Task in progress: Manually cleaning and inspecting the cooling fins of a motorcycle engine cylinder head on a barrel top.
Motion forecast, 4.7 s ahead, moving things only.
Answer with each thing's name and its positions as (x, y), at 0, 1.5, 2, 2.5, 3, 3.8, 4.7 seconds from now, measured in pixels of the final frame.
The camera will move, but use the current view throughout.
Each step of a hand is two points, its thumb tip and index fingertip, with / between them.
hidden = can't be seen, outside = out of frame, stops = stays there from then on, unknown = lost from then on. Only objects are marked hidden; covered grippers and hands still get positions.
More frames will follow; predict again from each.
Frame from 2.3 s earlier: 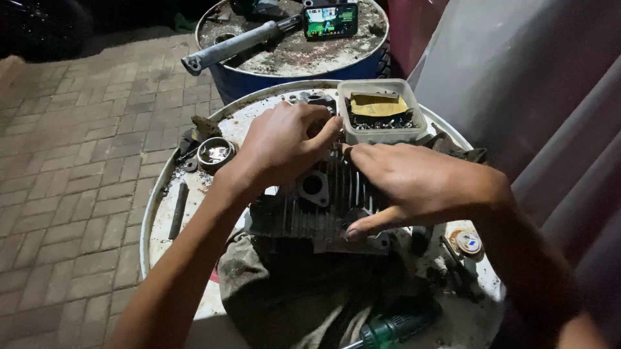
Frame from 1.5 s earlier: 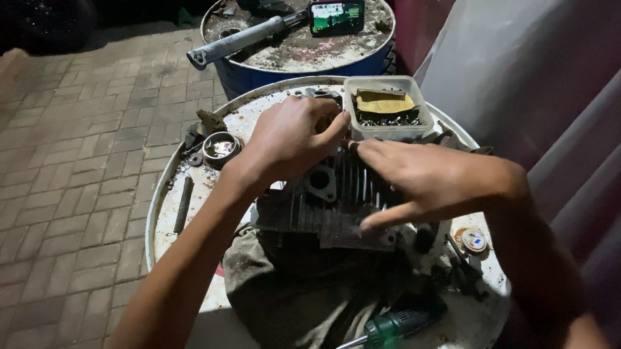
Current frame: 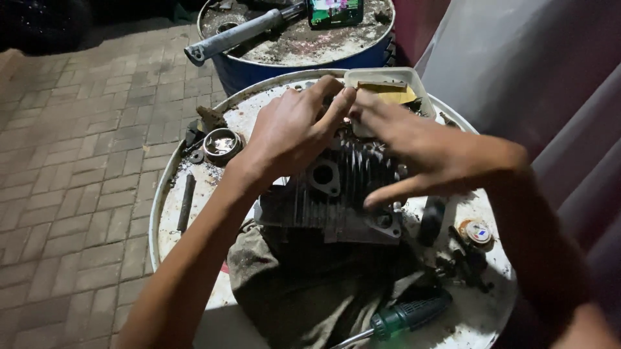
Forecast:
left hand: (353, 94)/(348, 96) (349, 110)/(337, 137) (349, 108)/(342, 134) (351, 105)/(348, 122) (354, 104)/(345, 131) stops
right hand: (368, 211)/(336, 96) (382, 200)/(352, 131) (375, 227)/(355, 136) (377, 213)/(352, 107) (369, 226)/(348, 124) (363, 230)/(350, 132) (376, 210)/(351, 101)

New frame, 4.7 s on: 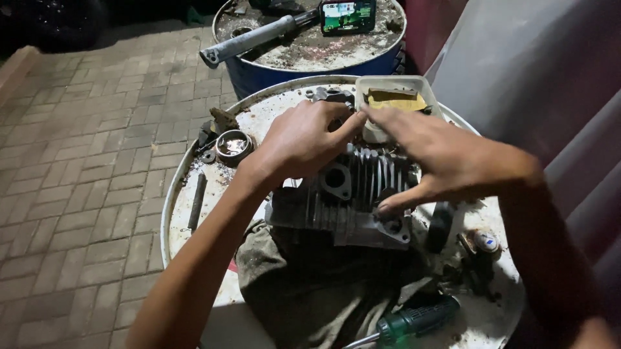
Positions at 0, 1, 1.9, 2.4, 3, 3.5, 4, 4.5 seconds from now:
left hand: (370, 112)/(353, 138) (368, 113)/(353, 139) (366, 110)/(358, 132) (368, 99)/(356, 136) (367, 98)/(341, 148) (361, 99)/(325, 144) stops
right hand: (386, 215)/(365, 108) (386, 217)/(369, 122) (382, 220)/(359, 140) (382, 218)/(352, 118) (379, 217)/(343, 160) (386, 213)/(345, 162) (377, 232)/(342, 161) (393, 210)/(350, 158)

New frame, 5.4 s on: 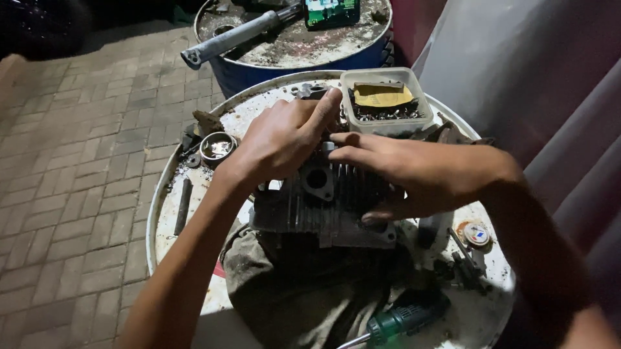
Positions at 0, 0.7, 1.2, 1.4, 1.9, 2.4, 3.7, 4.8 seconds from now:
left hand: (337, 95)/(320, 142) (344, 100)/(332, 136) (341, 101)/(335, 134) (342, 100)/(335, 137) (342, 98)/(336, 136) (342, 100)/(336, 135) (337, 93)/(323, 142) (338, 93)/(334, 135)
right hand: (367, 222)/(326, 158) (369, 226)/(328, 151) (377, 207)/(332, 146) (365, 222)/(327, 151) (373, 204)/(338, 131) (357, 226)/(323, 146) (371, 206)/(334, 142) (374, 208)/(334, 140)

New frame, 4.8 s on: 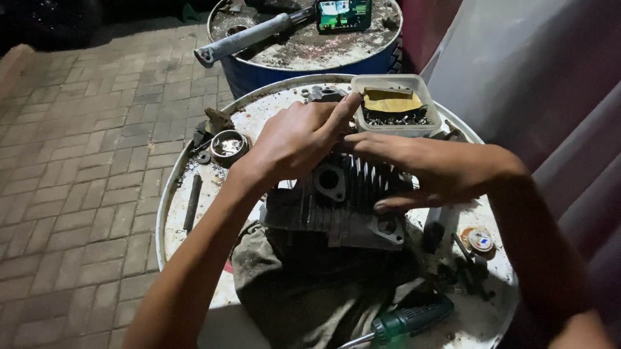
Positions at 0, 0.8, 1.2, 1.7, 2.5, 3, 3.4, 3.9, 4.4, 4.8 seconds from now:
left hand: (357, 99)/(347, 138) (355, 98)/(337, 147) (355, 100)/(331, 149) (352, 101)/(336, 143) (355, 103)/(325, 144) (353, 101)/(329, 146) (354, 102)/(327, 153) (355, 102)/(331, 151) (359, 102)/(339, 145) (357, 102)/(325, 146)
right hand: (384, 212)/(347, 144) (378, 222)/(340, 162) (380, 218)/(343, 132) (381, 222)/(352, 136) (377, 211)/(348, 123) (363, 228)/(330, 138) (368, 235)/(337, 138) (375, 226)/(346, 135) (380, 224)/(349, 135) (379, 228)/(345, 154)

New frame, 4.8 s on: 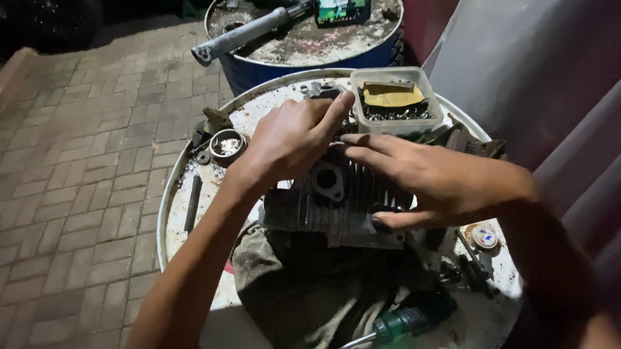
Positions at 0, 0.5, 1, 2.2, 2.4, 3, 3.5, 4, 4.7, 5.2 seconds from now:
left hand: (352, 97)/(322, 143) (349, 96)/(339, 137) (350, 96)/(323, 143) (352, 96)/(331, 136) (349, 100)/(324, 144) (344, 109)/(321, 153) (350, 111)/(328, 152) (349, 112)/(339, 144) (347, 114)/(335, 141) (346, 113)/(342, 141)
right hand: (378, 225)/(342, 151) (382, 221)/(342, 162) (377, 222)/(340, 161) (386, 211)/(340, 137) (384, 215)/(351, 134) (386, 205)/(346, 127) (369, 224)/(352, 161) (368, 232)/(331, 131) (362, 234)/(336, 146) (369, 214)/(335, 149)

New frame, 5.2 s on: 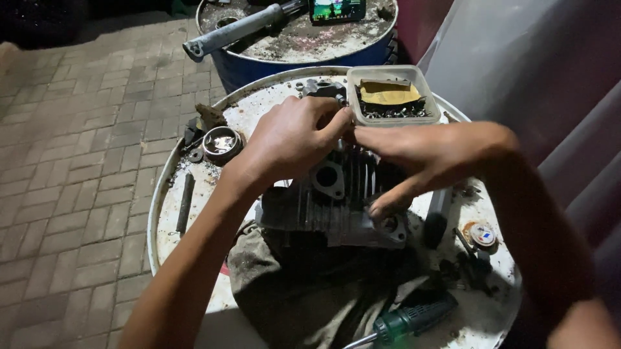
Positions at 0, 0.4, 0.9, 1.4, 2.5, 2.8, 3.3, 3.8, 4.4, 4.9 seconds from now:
right hand: (372, 214)/(336, 147) (380, 209)/(329, 137) (368, 222)/(345, 150) (362, 227)/(338, 135) (367, 225)/(348, 159) (383, 216)/(330, 133) (369, 221)/(352, 158) (364, 218)/(352, 162) (380, 216)/(336, 138) (368, 226)/(354, 160)

